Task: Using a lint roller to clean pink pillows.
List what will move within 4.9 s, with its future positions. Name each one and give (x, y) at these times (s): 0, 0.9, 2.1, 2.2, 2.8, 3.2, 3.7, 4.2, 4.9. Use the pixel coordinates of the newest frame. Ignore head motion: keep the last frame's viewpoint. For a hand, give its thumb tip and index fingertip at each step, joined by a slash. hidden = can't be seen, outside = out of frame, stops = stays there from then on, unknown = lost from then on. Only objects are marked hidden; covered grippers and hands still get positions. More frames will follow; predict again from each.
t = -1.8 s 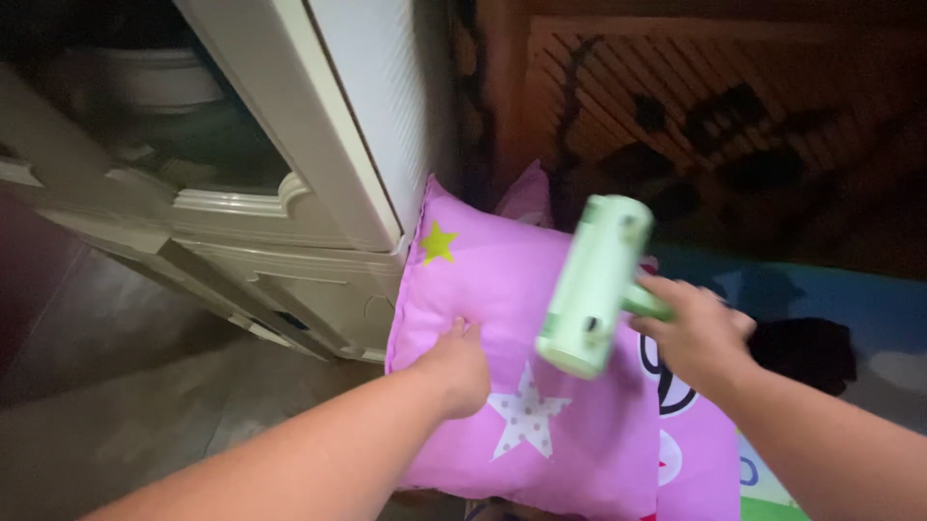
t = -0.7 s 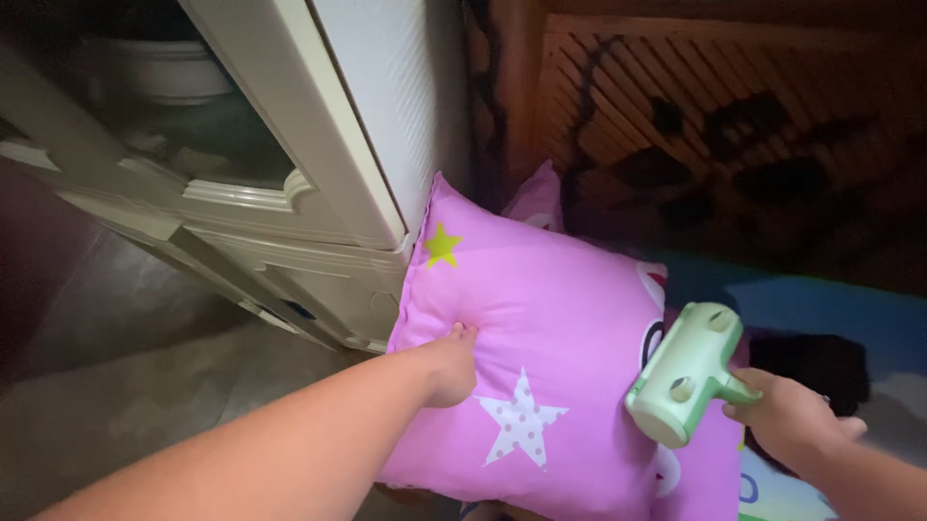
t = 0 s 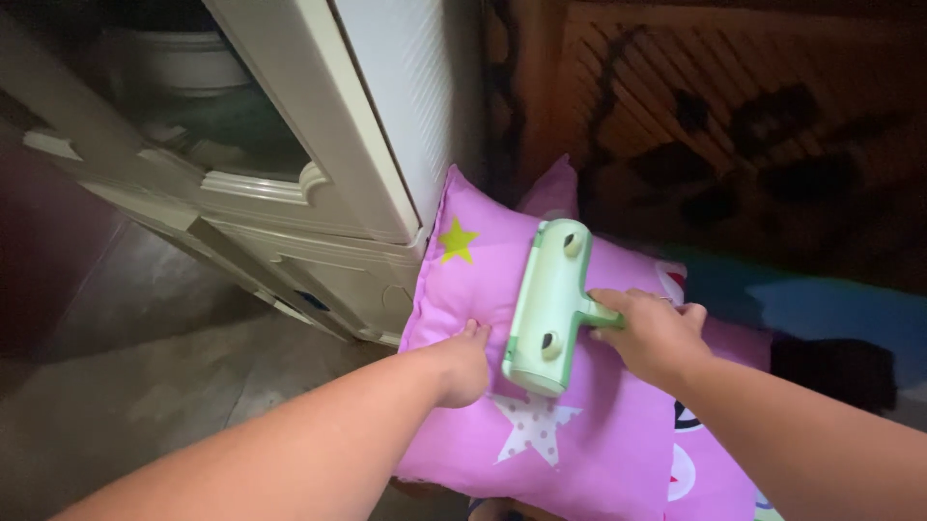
green lint roller: (549, 307) (683, 357) (641, 346) (651, 350) (679, 364) (697, 391) (761, 377) (763, 315) (557, 359)
pink pillow with stars: (543, 355) (543, 355) (543, 355) (543, 355) (543, 355) (544, 345) (604, 343) (534, 332) (508, 324)
left hand: (468, 374)/(480, 324) (468, 367)/(486, 325) (471, 368)/(485, 329) (471, 368)/(486, 329) (471, 369)/(489, 326) (480, 401)/(427, 384) (572, 303)/(569, 309) (465, 255)/(459, 260) (441, 298)/(439, 306)
right hand: (599, 336)/(591, 299) (722, 398)/(729, 363) (682, 388)/(683, 350) (694, 392)/(695, 352) (720, 410)/(723, 374) (733, 436)/(743, 405) (782, 430)/(789, 412) (780, 370)/(786, 342) (603, 406)/(605, 365)

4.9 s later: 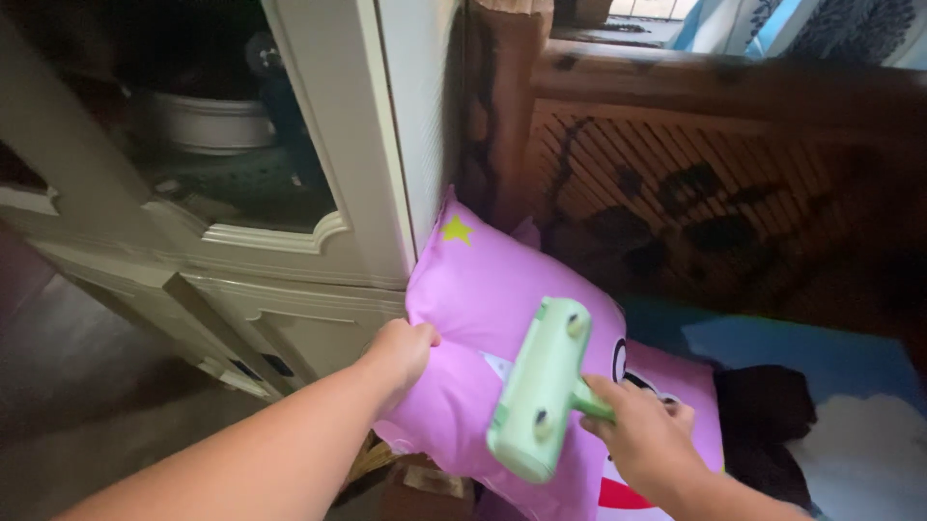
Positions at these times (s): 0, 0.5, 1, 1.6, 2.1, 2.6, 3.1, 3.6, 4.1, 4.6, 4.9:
green lint roller: (542, 388) (609, 389) (527, 356) (636, 403) (490, 360) (570, 395) (602, 410) (459, 361) (570, 368) (591, 355) (480, 350)
pink pillow with stars: (500, 355) (517, 364) (509, 362) (518, 363) (515, 369) (511, 363) (508, 363) (506, 369) (505, 373) (504, 369) (515, 381)
left hand: (437, 336)/(431, 346) (442, 338)/(433, 350) (439, 348)/(431, 362) (438, 357)/(425, 369) (426, 339)/(424, 357) (429, 347)/(416, 364) (434, 350)/(418, 367) (410, 358)/(407, 379) (411, 357)/(405, 374) (421, 360)/(412, 370) (414, 358)/(408, 369)
right hand: (586, 426)/(584, 390) (651, 436)/(655, 395) (579, 386)/(565, 348) (679, 448)/(683, 411) (540, 390)/(526, 347) (634, 456)/(636, 428) (673, 462)/(666, 423) (549, 363)/(537, 355) (658, 390)/(645, 382) (669, 406)/(665, 377) (579, 361)/(564, 348)

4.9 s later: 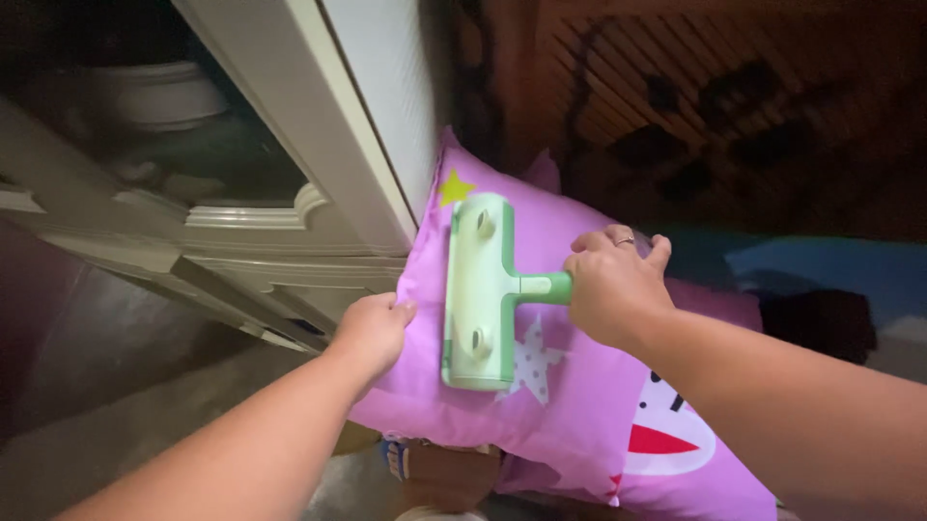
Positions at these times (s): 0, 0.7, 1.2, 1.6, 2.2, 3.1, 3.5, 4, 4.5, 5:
green lint roller: (481, 292) (599, 299) (618, 277) (493, 308) (630, 306) (540, 308) (634, 320) (473, 313) (660, 358) (659, 299)
pink pillow with stars: (521, 321) (503, 311) (499, 313) (510, 318) (500, 312) (499, 323) (490, 314) (506, 312) (500, 316) (510, 317)
left hand: (411, 307)/(409, 318) (405, 303)/(404, 316) (425, 289)/(394, 296) (412, 288)/(404, 301) (413, 286)/(402, 301) (416, 300)/(380, 304) (406, 295)/(363, 307) (402, 291)/(366, 309) (390, 287)/(372, 296) (483, 291)/(409, 261)
right hand: (588, 295)/(573, 283) (700, 325)/(694, 307) (716, 325)/(705, 295) (593, 312)/(581, 297) (733, 332)/(724, 305) (637, 333)/(631, 324) (744, 353)/(727, 319) (575, 305)/(563, 300) (757, 396)/(758, 388) (730, 367)/(738, 326)

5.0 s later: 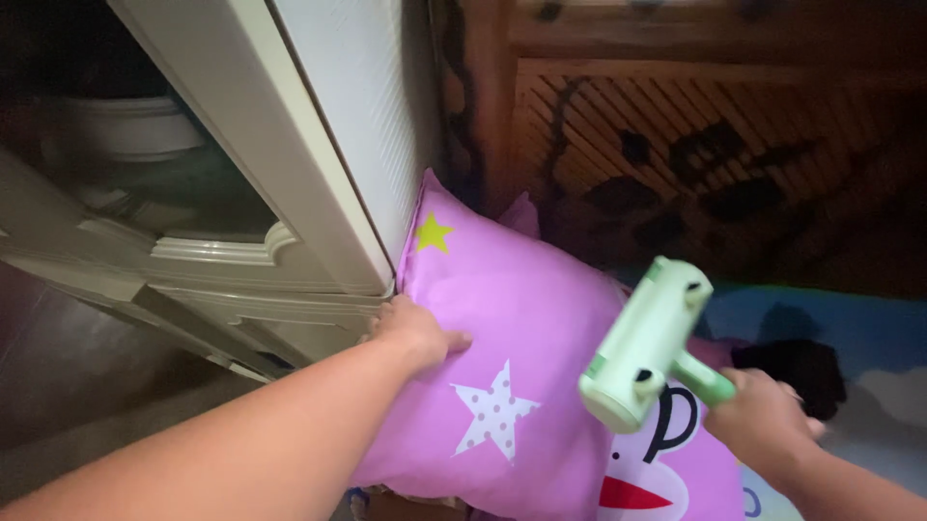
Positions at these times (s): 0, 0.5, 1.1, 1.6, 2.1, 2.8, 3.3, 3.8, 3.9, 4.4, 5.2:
green lint roller: (647, 344) (560, 349) (572, 369) (660, 344) (509, 319) (595, 358) (484, 336) (598, 364) (615, 372) (486, 330) (571, 401)
pink pillow with stars: (500, 365) (503, 365) (491, 366) (554, 296) (461, 359) (467, 357) (461, 357) (465, 357) (466, 356) (473, 360) (460, 332)
left hand: (473, 338)/(398, 305) (465, 307)/(413, 294) (474, 327)/(451, 327) (543, 272)/(544, 247) (423, 333)/(424, 334) (422, 340)/(419, 342) (421, 337)/(419, 343) (424, 338)/(418, 348) (426, 335)/(417, 346) (418, 306)/(397, 349) (477, 228)/(422, 204)
right hand: (719, 416)/(725, 374) (648, 410)/(636, 371) (671, 422)/(649, 399) (691, 390)/(696, 351) (593, 343)/(581, 314) (686, 398)/(681, 378) (576, 358)/(565, 339) (689, 410)/(683, 395) (708, 415)/(703, 396) (579, 350)/(566, 341) (670, 452)/(658, 425)

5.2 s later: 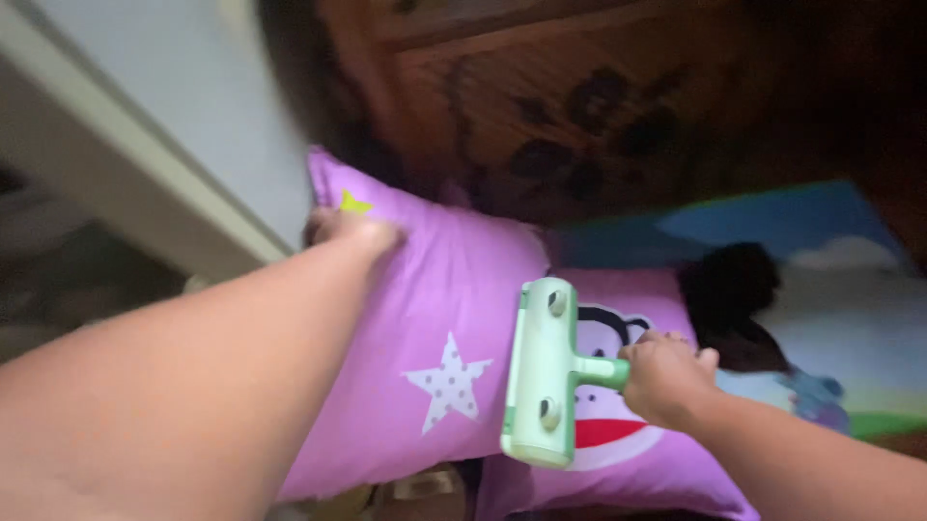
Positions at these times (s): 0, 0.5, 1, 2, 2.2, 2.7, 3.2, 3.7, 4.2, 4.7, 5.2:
green lint roller: (543, 370) (687, 253) (589, 271) (516, 253) (525, 260) (540, 265) (503, 245) (564, 261) (674, 230) (515, 290) (685, 246)
pink pillow with stars: (423, 333) (535, 228) (471, 306) (545, 319) (550, 331) (514, 332) (515, 327) (513, 322) (515, 326) (525, 326) (507, 329)
left hand: (415, 229)/(357, 220) (495, 160)/(497, 127) (411, 351)/(414, 326) (416, 303)/(379, 288) (400, 268)/(359, 271) (358, 232)/(378, 264) (330, 233)/(349, 254) (325, 215)/(345, 221) (335, 215)/(351, 222) (332, 221)/(348, 229) (327, 223)/(351, 236)
right hand: (639, 391)/(626, 371) (734, 358)/(738, 317) (715, 323)/(694, 291) (640, 264)/(605, 231) (643, 265)/(607, 240) (639, 280)/(621, 253) (612, 232)/(580, 216) (666, 248)/(635, 233) (808, 227)/(759, 201) (623, 278)/(594, 252) (813, 244)/(771, 211)

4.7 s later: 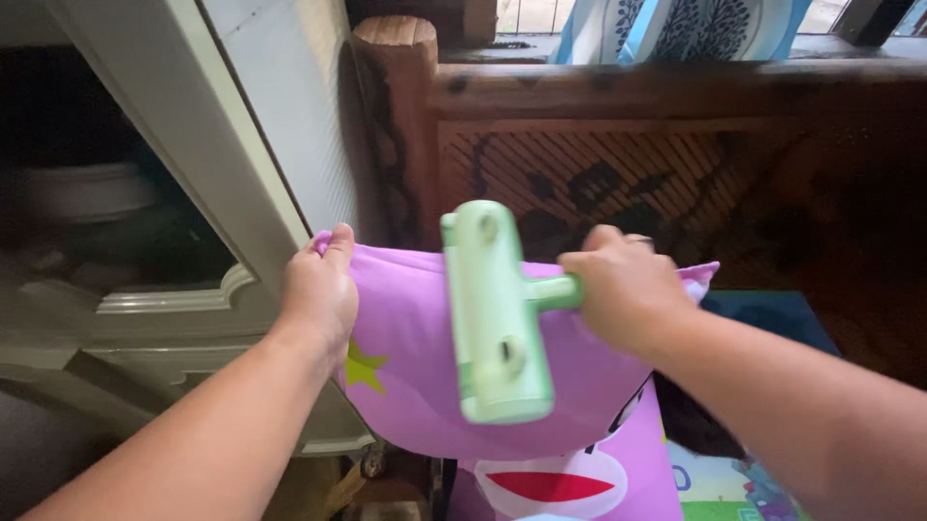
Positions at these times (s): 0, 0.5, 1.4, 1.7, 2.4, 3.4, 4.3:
green lint roller: (495, 310) (645, 297) (519, 315) (572, 314) (652, 309) (699, 308) (516, 274)
pink pillow with stars: (500, 347) (484, 348) (494, 350) (482, 354) (478, 351) (500, 387) (478, 360)
left hand: (342, 226)/(351, 239) (337, 227)/(353, 245) (345, 230)/(356, 247) (340, 231)/(358, 250) (360, 234)/(355, 247) (505, 363)/(498, 342) (426, 356)/(403, 276)
right hand: (591, 307)/(567, 283) (747, 302)/(715, 273) (614, 317)/(589, 294) (665, 320)/(639, 294) (758, 324)/(726, 291) (706, 363)/(704, 335) (571, 363)/(558, 342)

